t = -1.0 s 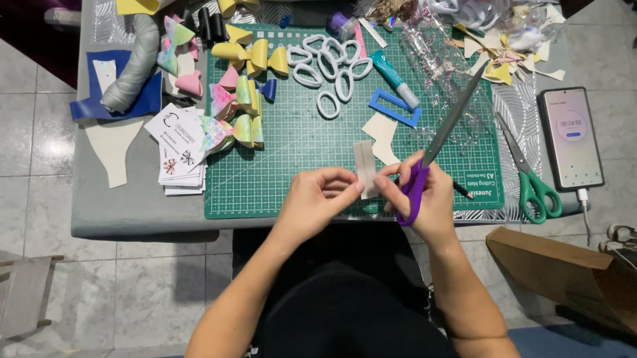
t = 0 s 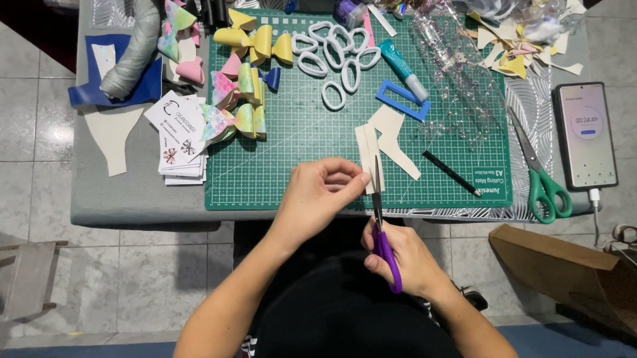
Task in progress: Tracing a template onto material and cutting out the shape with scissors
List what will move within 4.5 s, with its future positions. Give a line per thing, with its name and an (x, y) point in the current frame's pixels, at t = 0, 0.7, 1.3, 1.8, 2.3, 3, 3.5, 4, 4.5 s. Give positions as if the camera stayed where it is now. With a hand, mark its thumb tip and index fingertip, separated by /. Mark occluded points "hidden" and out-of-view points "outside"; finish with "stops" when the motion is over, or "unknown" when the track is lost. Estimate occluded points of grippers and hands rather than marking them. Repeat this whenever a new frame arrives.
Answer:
cream strip of material: (369, 158) (370, 159) (371, 159) (372, 167) (371, 168) (374, 178) (373, 178) (374, 186) (374, 185)

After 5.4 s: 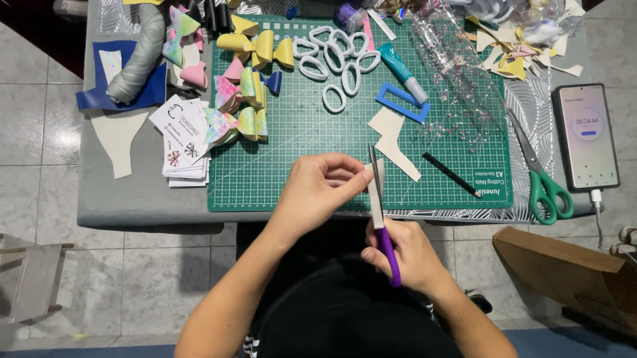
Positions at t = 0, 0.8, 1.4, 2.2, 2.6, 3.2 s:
purple-handled scissors: (381, 223) (499, 193) (500, 171) stops
cream strip of material: (375, 194) (344, 181) (356, 156) stops
cream strip with yellow reverse: hidden (375, 173) (375, 173) (366, 170) (378, 196) (388, 192)
left hand: (367, 178)/(368, 177) (344, 157)/(339, 165) (318, 165)/(318, 161) (344, 208)/(347, 203) (383, 224)/(386, 191) (370, 206)/(383, 193)
right hand: (358, 250)/(375, 248) (470, 225)/(492, 202) (496, 189)/(506, 174) (389, 168)/(392, 160) (410, 183)/(401, 188) (415, 187)/(426, 185)

